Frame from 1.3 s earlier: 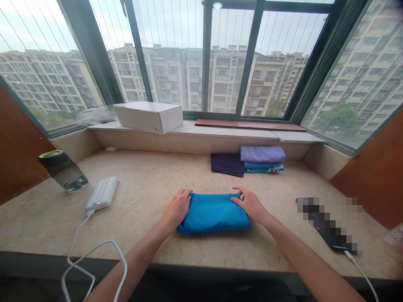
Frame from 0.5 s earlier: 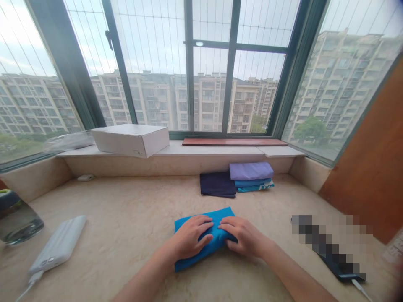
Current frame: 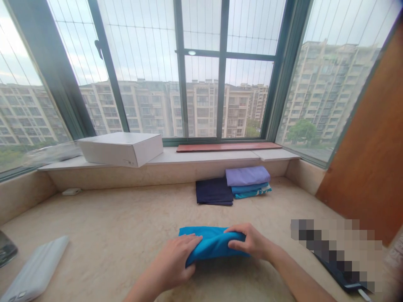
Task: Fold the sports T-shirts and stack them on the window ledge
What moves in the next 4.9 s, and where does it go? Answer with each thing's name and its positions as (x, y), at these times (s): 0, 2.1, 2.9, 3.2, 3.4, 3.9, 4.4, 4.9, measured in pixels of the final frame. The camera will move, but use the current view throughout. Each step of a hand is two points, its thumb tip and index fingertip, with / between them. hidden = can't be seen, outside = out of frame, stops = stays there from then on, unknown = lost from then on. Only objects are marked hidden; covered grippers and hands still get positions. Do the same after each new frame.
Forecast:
plain bright blue T-shirt: (211, 243) (206, 189) (211, 189) stops
left hand: (190, 270)/(206, 242) (198, 198)/(199, 194) (202, 246)/(201, 248) (199, 247)/(200, 251) (199, 249)/(201, 253) (200, 260)/(206, 243) (201, 249)/(205, 236) (202, 249)/(205, 235)
right hand: (231, 252)/(223, 239) (209, 191)/(210, 185) unknown

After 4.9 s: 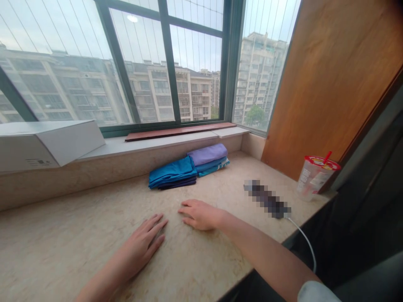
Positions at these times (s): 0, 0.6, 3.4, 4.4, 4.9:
lavender T-shirt with colorful print: (208, 154) (208, 154) (172, 211) (175, 225) (168, 242)
left hand: (164, 236)/(168, 221) (162, 239)/(169, 223) (141, 220)/(149, 214) (119, 217)/(121, 202) (159, 225)/(167, 226)
right hand: (183, 222)/(177, 212) (181, 225)/(175, 216) (195, 186)/(188, 185) (185, 189)/(181, 197) (176, 207)/(175, 218)

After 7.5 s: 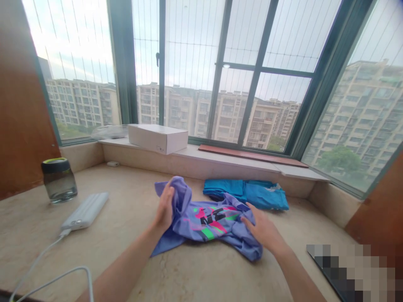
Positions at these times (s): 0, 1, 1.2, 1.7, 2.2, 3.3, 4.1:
plain bright blue T-shirt: (225, 188) (225, 188) (225, 188) (220, 195) (232, 221) (234, 212) (224, 221)
lavender T-shirt with colorful print: (205, 221) (139, 177) (143, 177) stops
left hand: (184, 193)/(182, 181) (163, 184)/(153, 174) (187, 200)/(190, 193) (209, 223)/(213, 208) (203, 211)/(202, 190) (178, 187)/(179, 182) (207, 218)/(213, 213)
right hand: (246, 217)/(247, 207) (230, 218)/(226, 209) (234, 203)/(231, 195) (224, 209)/(220, 210) (264, 202)/(261, 197) unknown

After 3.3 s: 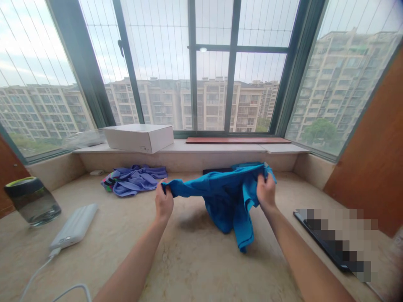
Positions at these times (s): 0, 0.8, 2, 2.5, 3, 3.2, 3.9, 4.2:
plain bright blue T-shirt: (227, 197) (217, 208) (175, 179) (144, 179) stops
dark navy T-shirt: (215, 171) (215, 171) (215, 171) (215, 171) (219, 188) (221, 197) (220, 211) (217, 212)
left hand: (168, 185)/(169, 180) (202, 208)/(207, 202) (179, 184)/(181, 183) (183, 192)/(186, 189) (195, 203)/(200, 195) (203, 209)/(209, 204) (201, 207)/(207, 201) (177, 187)/(175, 180)

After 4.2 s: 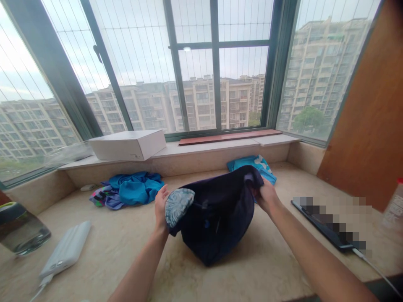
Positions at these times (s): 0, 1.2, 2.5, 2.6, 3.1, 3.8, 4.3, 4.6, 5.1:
dark navy T-shirt: (215, 214) (204, 214) (130, 186) stops
royal blue gradient T-shirt: (267, 176) (267, 176) (249, 192) (245, 192) (223, 234) (221, 218) (217, 235) (220, 208) (218, 227)
right hand: (249, 175)/(245, 174) (225, 212)/(223, 192) (249, 183)/(246, 183) (246, 180)/(242, 180) (228, 197)/(226, 183) (234, 192)/(234, 197) (217, 210)/(215, 204) (264, 174)/(258, 181) (217, 223)/(212, 204)

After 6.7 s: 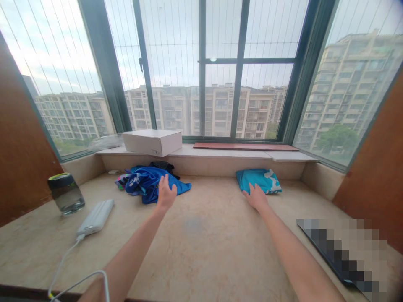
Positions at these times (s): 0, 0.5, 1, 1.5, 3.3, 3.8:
turquoise T-shirt with white pattern: (259, 180) (255, 180) (209, 214) (229, 213) (218, 242) (153, 182)
left hand: (183, 179)/(180, 174) (199, 203)/(205, 200) (212, 217)/(213, 205) (178, 190)/(183, 191) (214, 219)/(217, 212) unknown
right hand: (245, 192)/(250, 184) (247, 189)/(246, 186) (230, 196)/(227, 199) (280, 190)/(276, 186) (218, 216)/(213, 216) (242, 197)/(240, 190)

